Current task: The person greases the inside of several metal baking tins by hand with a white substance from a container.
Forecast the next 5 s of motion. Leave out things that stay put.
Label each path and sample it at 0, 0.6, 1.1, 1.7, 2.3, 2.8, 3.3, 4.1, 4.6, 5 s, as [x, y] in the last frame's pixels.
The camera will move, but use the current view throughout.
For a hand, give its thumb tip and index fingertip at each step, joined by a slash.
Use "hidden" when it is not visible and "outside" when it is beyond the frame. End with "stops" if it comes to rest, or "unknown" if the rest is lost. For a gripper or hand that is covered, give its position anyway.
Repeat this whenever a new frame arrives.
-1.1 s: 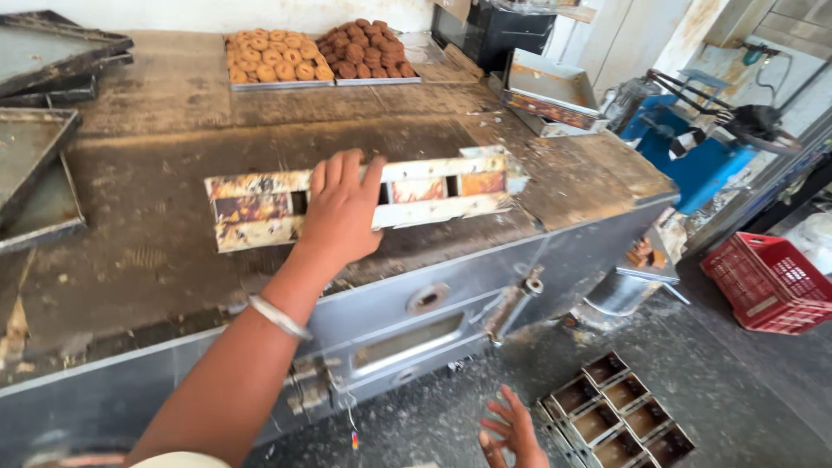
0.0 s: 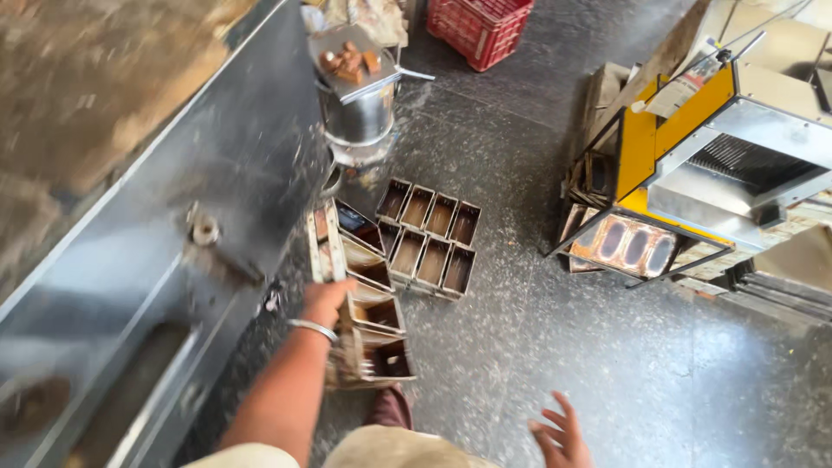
four-compartment metal loaf tin: [360, 296] [424, 254] [435, 223] [427, 248] [413, 247] hidden hidden hidden hidden hidden
left hand: [356, 283]/[340, 285] [419, 254]/[423, 264] [432, 222]/[431, 232] [460, 226]/[442, 248] [386, 283]/[374, 298] [283, 409]/[282, 408] outside outside outside outside
right hand: [528, 417]/[555, 385] [497, 301]/[508, 284] [526, 219]/[520, 216] [551, 194]/[556, 159] [459, 199]/[457, 163] [316, 298]/[287, 284] [243, 408]/[223, 424] outside outside outside

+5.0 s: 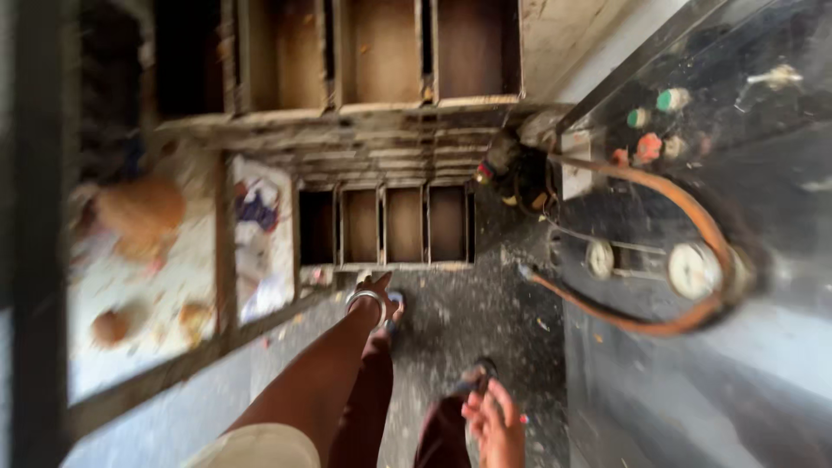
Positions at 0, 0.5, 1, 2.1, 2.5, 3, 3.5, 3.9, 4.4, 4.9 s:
four-compartment metal loaf tin: [386, 226] [396, 197] [400, 204] [460, 283] [597, 321] outside outside outside outside outside
left hand: [400, 291]/[393, 270] [398, 256]/[405, 247] [383, 265]/[404, 234] [455, 278]/[457, 260] [567, 319]/[571, 291] unknown
right hand: [488, 394]/[490, 382] [466, 391]/[471, 378] [463, 387]/[468, 371] [507, 434]/[493, 418] outside outside outside outside unknown

